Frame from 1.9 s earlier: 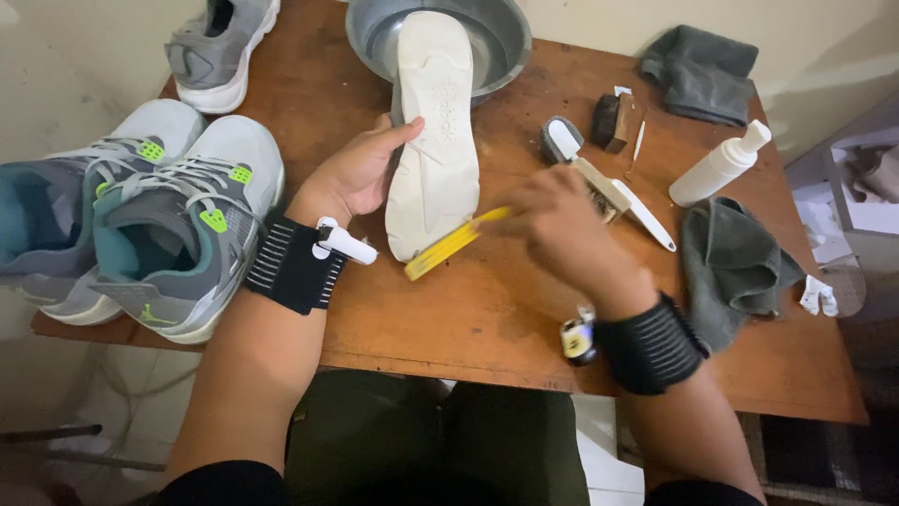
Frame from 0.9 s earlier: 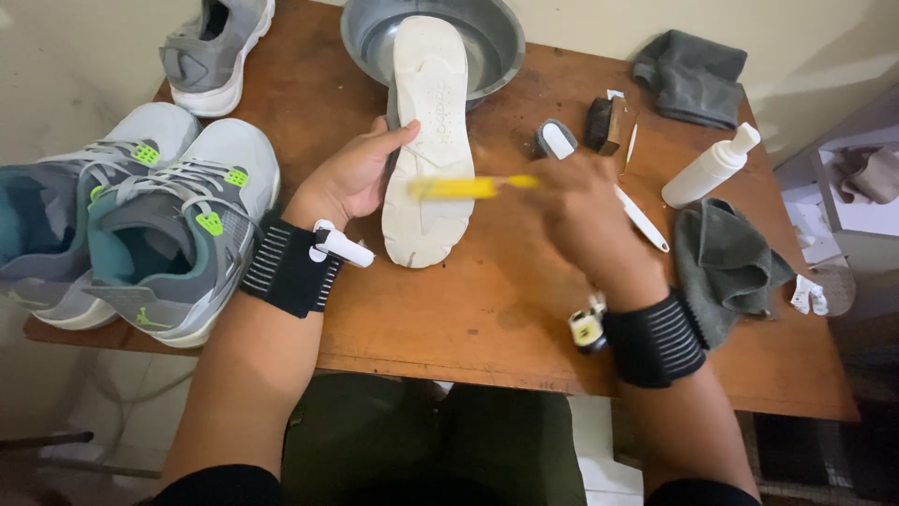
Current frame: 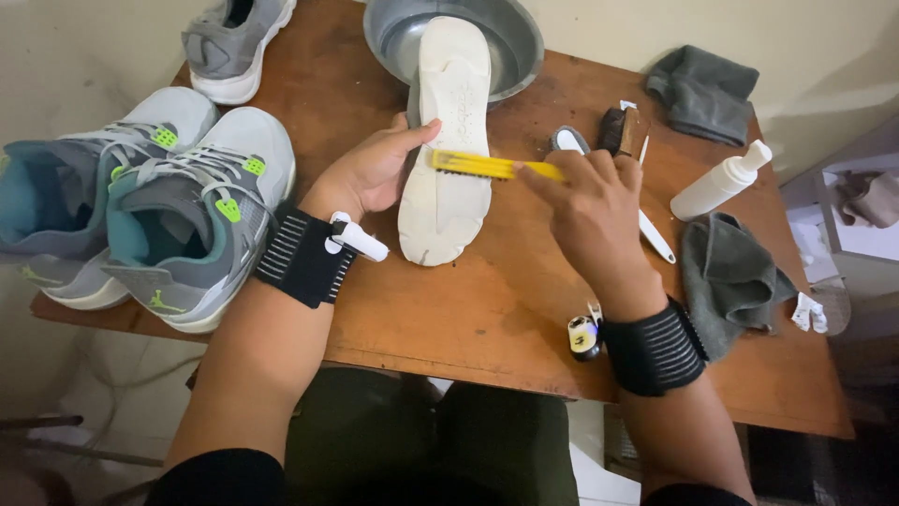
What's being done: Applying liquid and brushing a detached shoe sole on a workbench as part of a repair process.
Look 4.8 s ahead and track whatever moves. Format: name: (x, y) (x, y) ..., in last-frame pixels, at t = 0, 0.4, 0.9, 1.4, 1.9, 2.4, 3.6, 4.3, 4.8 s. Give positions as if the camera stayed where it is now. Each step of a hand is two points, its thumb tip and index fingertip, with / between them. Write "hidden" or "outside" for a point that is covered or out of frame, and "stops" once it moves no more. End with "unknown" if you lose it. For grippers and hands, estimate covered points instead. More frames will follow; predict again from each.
yellow scrub brush: (523, 169) (525, 168) (574, 201) (549, 232) stops
white foam pump bottle: (719, 184) (719, 184) (719, 184) (719, 184) (719, 183) (628, 138) (502, 168) (715, 175) (709, 180)
right hand: (558, 183)/(524, 178) (550, 187)/(538, 190) (616, 220)/(584, 204) (569, 222)/(562, 205) (715, 172)/(763, 152) (623, 153)/(663, 82) (495, 182)/(477, 144) (708, 161)/(776, 132) (732, 147)/(805, 125)

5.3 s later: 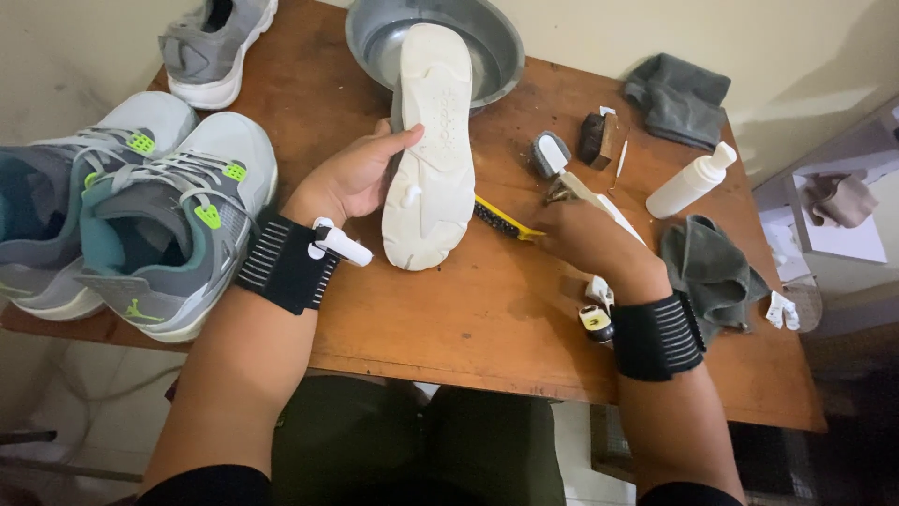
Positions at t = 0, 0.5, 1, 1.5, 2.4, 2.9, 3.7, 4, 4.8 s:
yellow scrub brush: (525, 233) (536, 196) (479, 209) (491, 210) (491, 188) (495, 189) (506, 178) (488, 212) (479, 201)
left hand: (427, 127)/(417, 123) (424, 126)/(395, 120) (423, 129)/(414, 124) (427, 130)/(394, 123) (423, 127)/(403, 116) (422, 128)/(410, 131) stops
right hand: (535, 239)/(536, 234) (560, 217)/(540, 203) (506, 218)/(471, 219) (518, 217)/(479, 221) (511, 203)/(476, 200) (518, 202)/(484, 196) (524, 192)/(498, 190) (512, 219)/(475, 226) (505, 213)/(466, 217)

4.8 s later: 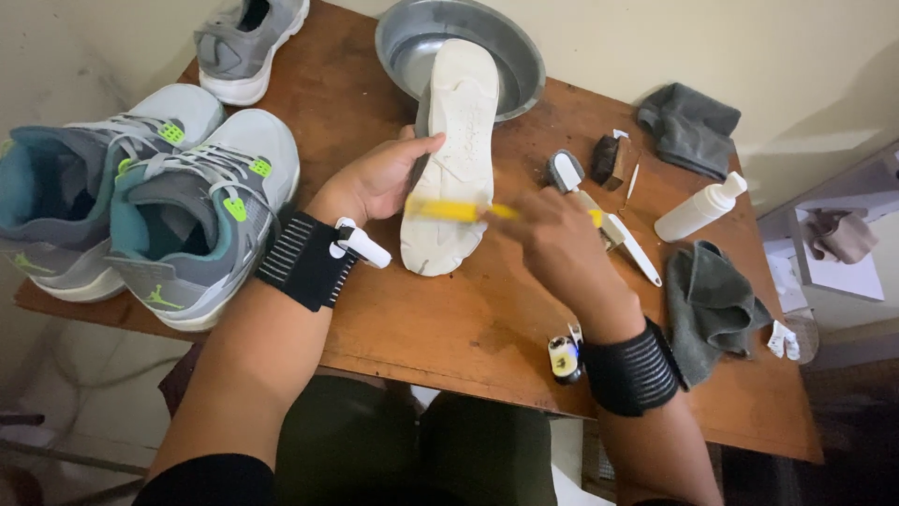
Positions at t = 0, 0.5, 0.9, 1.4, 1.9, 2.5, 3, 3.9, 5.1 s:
yellow scrub brush: (500, 212) (535, 194) (534, 206) (543, 207) (525, 214) (530, 215) (520, 211) (508, 220) (500, 211)
right hand: (524, 226)/(486, 227) (554, 210)/(524, 207) (563, 216)/(521, 212) (568, 220)/(529, 213) (557, 227)/(515, 224) (561, 224)/(526, 230) (546, 222)/(517, 223) (537, 231)/(495, 234) (526, 226)/(490, 219)

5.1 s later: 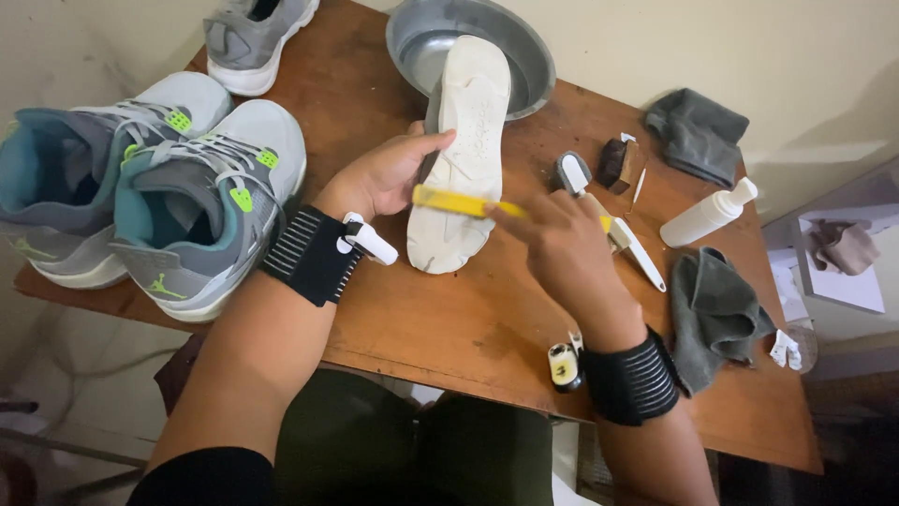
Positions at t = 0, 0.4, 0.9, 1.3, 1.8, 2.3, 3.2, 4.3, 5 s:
yellow scrub brush: (507, 209) (513, 203) (502, 205) (515, 199) (510, 201) (517, 199) (532, 187) (528, 186) (494, 218)
right hand: (533, 226)/(497, 217) (533, 221)/(499, 212) (528, 221)/(492, 211) (535, 218)/(503, 209) (527, 220)/(495, 211) (537, 217)/(506, 208) (555, 202)/(518, 193) (548, 210)/(516, 191) (518, 235)/(480, 225)

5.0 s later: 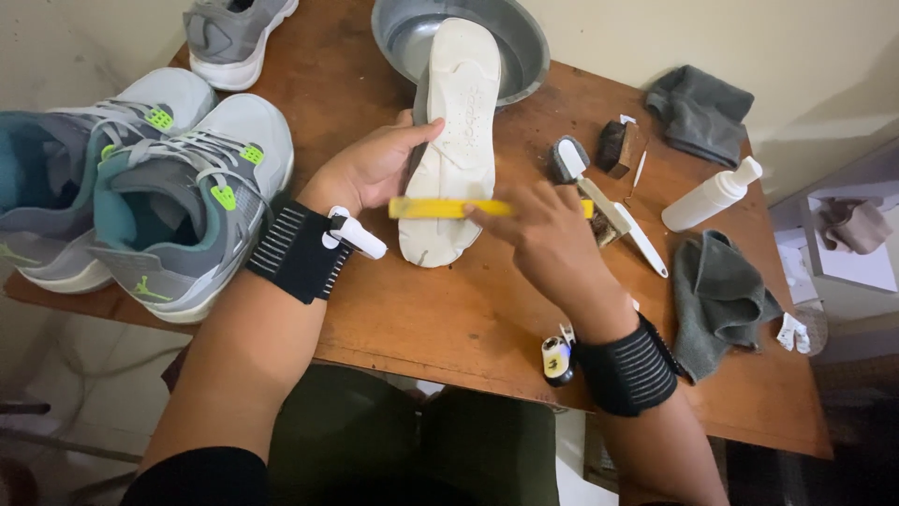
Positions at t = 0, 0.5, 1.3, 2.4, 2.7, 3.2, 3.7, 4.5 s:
yellow scrub brush: (487, 208) (493, 215) (516, 190) (514, 192) (509, 198) (514, 192) (512, 215) (502, 209)
right hand: (513, 224)/(474, 216) (519, 230)/(480, 225) (543, 211)/(516, 214) (545, 213)/(515, 214) (543, 216)/(515, 221) (545, 214)/(519, 216) (549, 222)/(514, 230) (535, 227)/(504, 236)

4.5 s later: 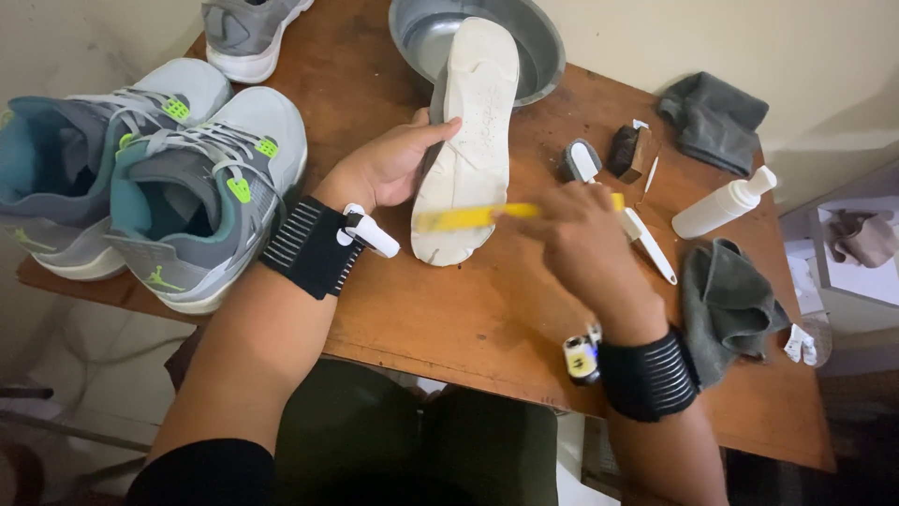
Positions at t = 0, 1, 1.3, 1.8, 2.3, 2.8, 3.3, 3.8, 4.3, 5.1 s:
yellow scrub brush: (514, 211) (538, 189) (528, 187) (536, 176) (558, 196) (517, 204) (517, 194) (529, 186) (527, 186) (504, 227)
right hand: (547, 230)/(515, 238) (568, 208)/(533, 204) (553, 204)/(528, 213) (562, 194)/(525, 182) (575, 213)/(559, 218) (547, 218)/(505, 218) (542, 214)/(513, 217) (558, 209)/(527, 210) (558, 209)/(527, 209) (527, 234)/(500, 245)

